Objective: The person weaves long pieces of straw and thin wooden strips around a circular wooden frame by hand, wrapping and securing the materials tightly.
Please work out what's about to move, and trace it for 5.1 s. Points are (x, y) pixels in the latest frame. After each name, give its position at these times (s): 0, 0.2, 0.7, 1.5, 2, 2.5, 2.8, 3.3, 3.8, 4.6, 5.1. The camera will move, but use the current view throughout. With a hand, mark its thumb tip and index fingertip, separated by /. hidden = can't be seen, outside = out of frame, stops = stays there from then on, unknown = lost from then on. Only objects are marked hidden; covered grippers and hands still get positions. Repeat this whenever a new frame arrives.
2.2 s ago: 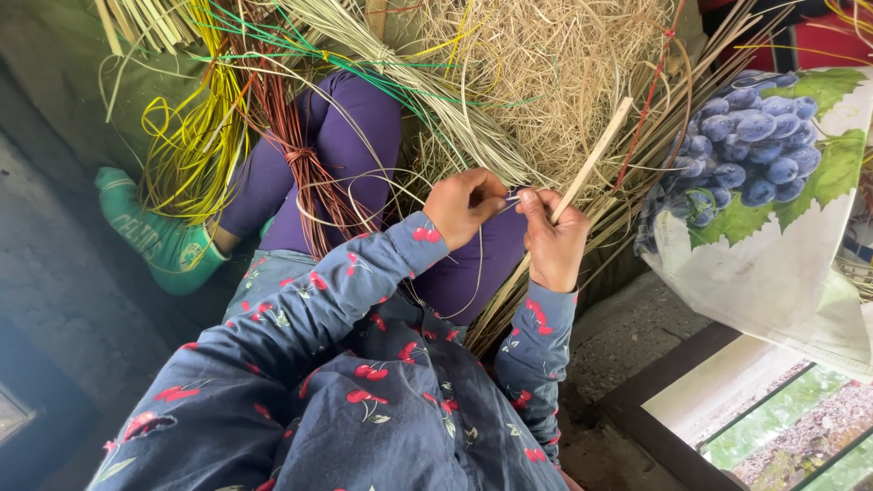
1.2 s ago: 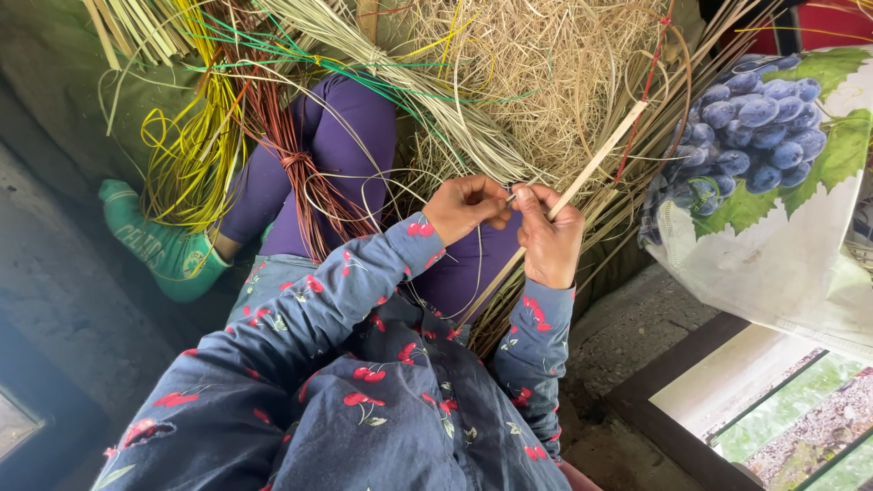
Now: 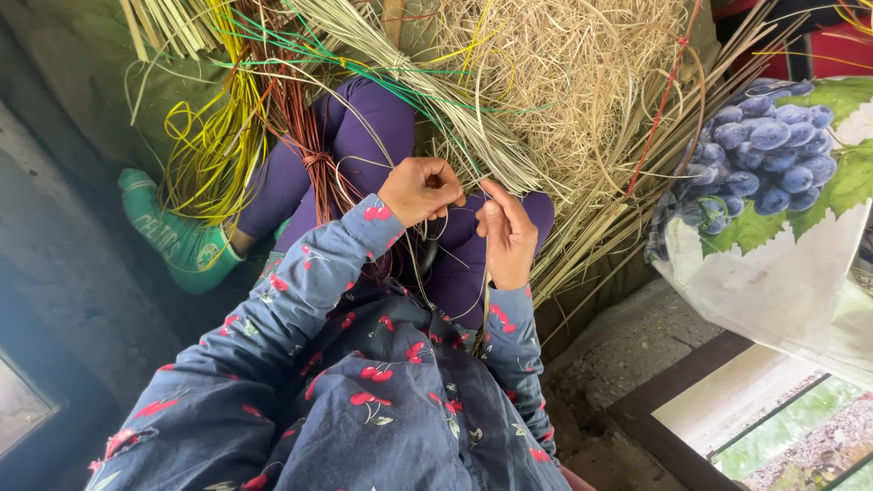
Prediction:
flat pale wooden strip: (487, 280) (486, 280) (516, 254) (518, 196) (538, 214) (553, 252) (569, 286) (566, 277) (528, 270) (525, 297) (525, 278)
long thin straw strand: (450, 218) (441, 223) (483, 218) (477, 211) (473, 217) (474, 219) (476, 224) (479, 229) stops
left hand: (460, 190)/(464, 193) (456, 190)/(460, 193) (456, 197)/(457, 203) (485, 187)/(480, 188) (492, 184)/(493, 187) (496, 181)/(494, 178) (493, 185)/(488, 177) (502, 193)/(505, 183) (529, 222)/(533, 212) (541, 201)/(549, 193) (533, 201)/(540, 192)
right hand: (491, 205)/(491, 180) (490, 205)/(509, 172) (513, 247)/(517, 232) (515, 195)/(511, 176) (526, 193)/(518, 182) (509, 197)/(505, 187) (509, 206)/(498, 190) (525, 220)/(506, 192) (534, 221)/(508, 236) (553, 224)/(537, 238) (553, 212)/(540, 219)

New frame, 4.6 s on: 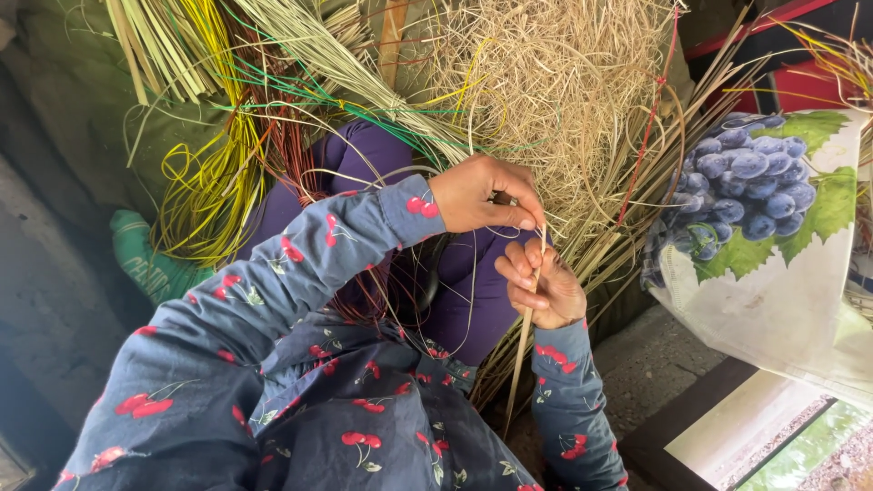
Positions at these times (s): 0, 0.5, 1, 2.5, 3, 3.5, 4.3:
flat pale wooden strip: (527, 323) (524, 304) (516, 306) (516, 287) (506, 267) (508, 301) (508, 300)
long thin straw strand: (475, 259) (477, 260) (478, 262) (475, 287) (476, 273) stops
left hand: (538, 229)/(546, 221) (529, 229)/(535, 221) (529, 213)/(531, 214) (522, 220)/(529, 219) (522, 211)/(528, 206) (528, 228)/(529, 214) (533, 233)/(528, 220)
right hand: (550, 250)/(534, 264) (549, 239)/(537, 246) (546, 230)/(540, 229) (541, 221)/(542, 216) (513, 237)/(526, 203) (542, 228)/(519, 222) (534, 231)/(530, 237)

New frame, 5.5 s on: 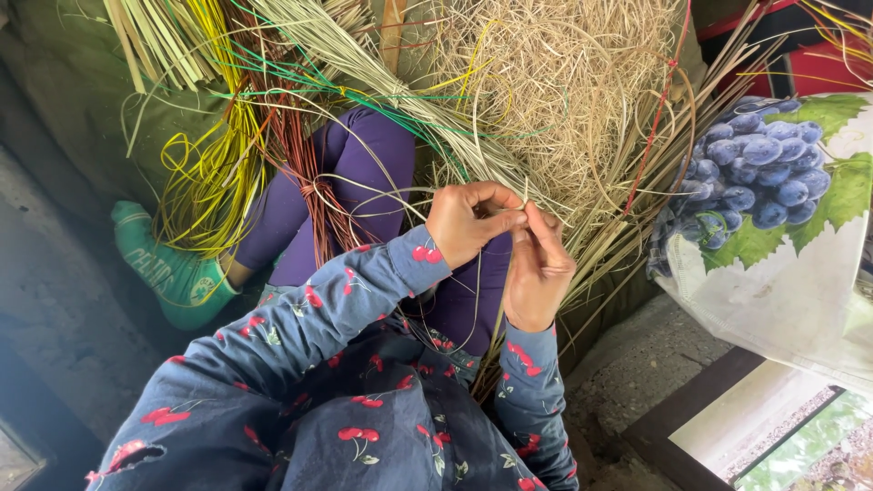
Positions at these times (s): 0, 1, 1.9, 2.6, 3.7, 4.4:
flat pale wooden strip: (505, 293) (505, 300) (509, 297) (507, 297) (516, 300) (522, 304)
long thin straw strand: (479, 270) (478, 276) (479, 276) (478, 285) (489, 281) (492, 231)
left hand: (524, 217)/(519, 204) (530, 237)/(525, 223) (518, 237)/(516, 232) (510, 227)/(513, 224) (532, 220)/(531, 211) (452, 220)/(466, 201)
right hand: (514, 231)/(533, 200) (536, 237)/(521, 234) (537, 225)/(530, 220) (537, 226)/(529, 223) (549, 231)/(544, 225) (566, 242)/(563, 233)

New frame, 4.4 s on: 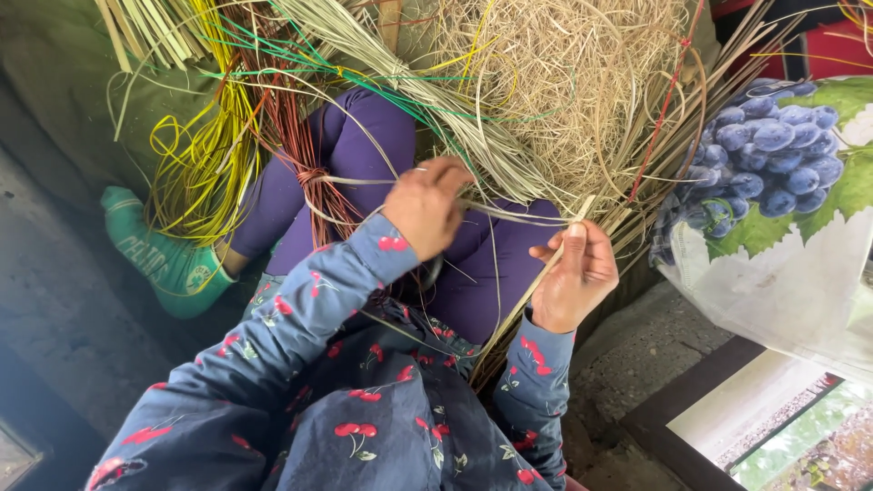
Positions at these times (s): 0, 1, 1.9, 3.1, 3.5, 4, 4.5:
flat pale wooden strip: (528, 292) (522, 284) (509, 292) (508, 278) (506, 279) (502, 280) (515, 276)
long thin straw strand: (498, 215) (497, 284) (498, 273) (496, 271) (499, 272) (498, 253) (496, 257)
left hand: (456, 204)/(471, 184) (547, 221)/(552, 217) (531, 214)/(537, 213) (524, 212)/(525, 213) (517, 211)/(519, 210) (506, 208)/(510, 205) (507, 211)/(513, 211)
right hand: (576, 228)/(572, 219) (567, 220)/(565, 216) (537, 217)/(541, 210) (527, 222)/(529, 217) (516, 220)/(527, 223) (523, 228)/(508, 221) (520, 229)/(517, 220)

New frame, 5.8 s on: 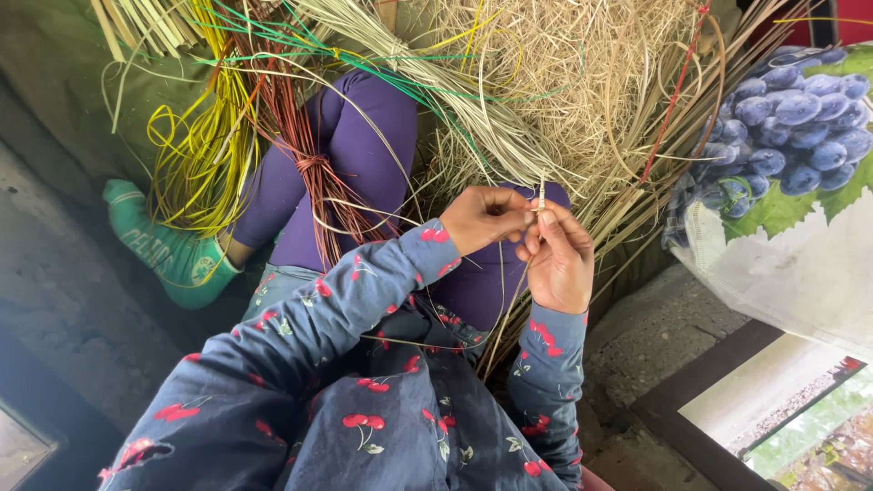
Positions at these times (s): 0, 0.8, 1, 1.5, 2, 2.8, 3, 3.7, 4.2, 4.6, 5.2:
flat pale wooden strip: (521, 281) (540, 285) (539, 280) (537, 280) (539, 277) (535, 280) (534, 277) (526, 284) (523, 286) (525, 272) (521, 272)
long thin straw strand: (501, 259) (511, 243) (516, 260) (518, 265) (523, 266) (522, 260) (522, 260) (521, 250) (520, 244) (517, 241) (514, 211)
left hand: (532, 219)/(535, 214) (494, 242)/(505, 180) (571, 215)/(573, 199) (552, 217)/(552, 219) (550, 221)/(564, 191) (536, 215)/(543, 213) (536, 217)/(543, 215) (528, 221)/(530, 222) (528, 218)/(526, 219) (519, 214)/(520, 216) (511, 213)/(511, 214)
right hand: (544, 214)/(539, 200) (591, 225)/(588, 207) (581, 220)/(576, 206) (572, 221)/(568, 207) (572, 220)/(567, 207) (549, 225)/(558, 210) (547, 224)/(553, 215) (549, 221)/(530, 231) (556, 221)/(544, 231) (530, 219)/(539, 222) (527, 225)/(522, 219)

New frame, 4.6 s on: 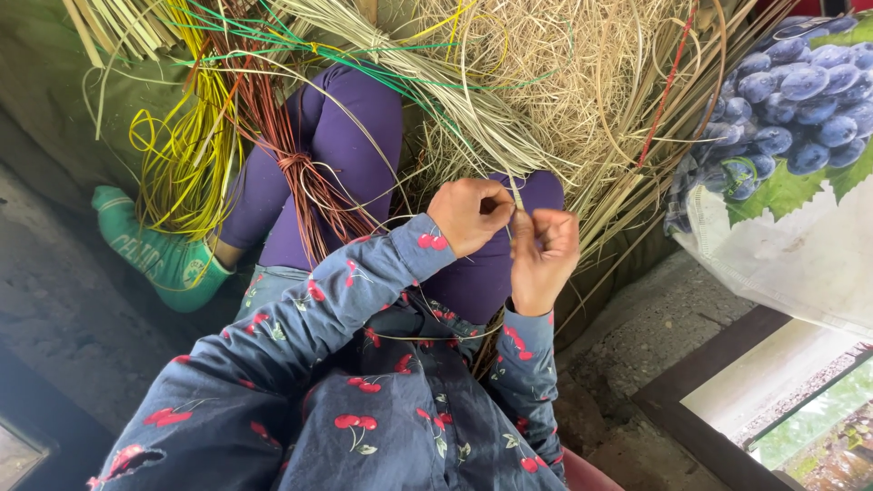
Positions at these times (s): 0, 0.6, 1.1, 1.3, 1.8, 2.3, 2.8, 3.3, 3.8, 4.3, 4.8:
flat pale wooden strip: (517, 266) (513, 266) (531, 247) (522, 254) (526, 261) (534, 261) (530, 256) (530, 249) (513, 249) (513, 256) (511, 263)
long thin straw strand: (509, 235) (504, 205) (503, 213) stops
right hand: (520, 212)/(529, 214) (518, 218)/(512, 212) (510, 217)/(520, 209) (510, 218)/(517, 210) (519, 217)/(516, 206) (516, 216)/(517, 203) (508, 218)/(518, 208) (512, 220)/(511, 204) (501, 226)/(512, 209) (507, 225)/(518, 201) (508, 227)/(518, 197)

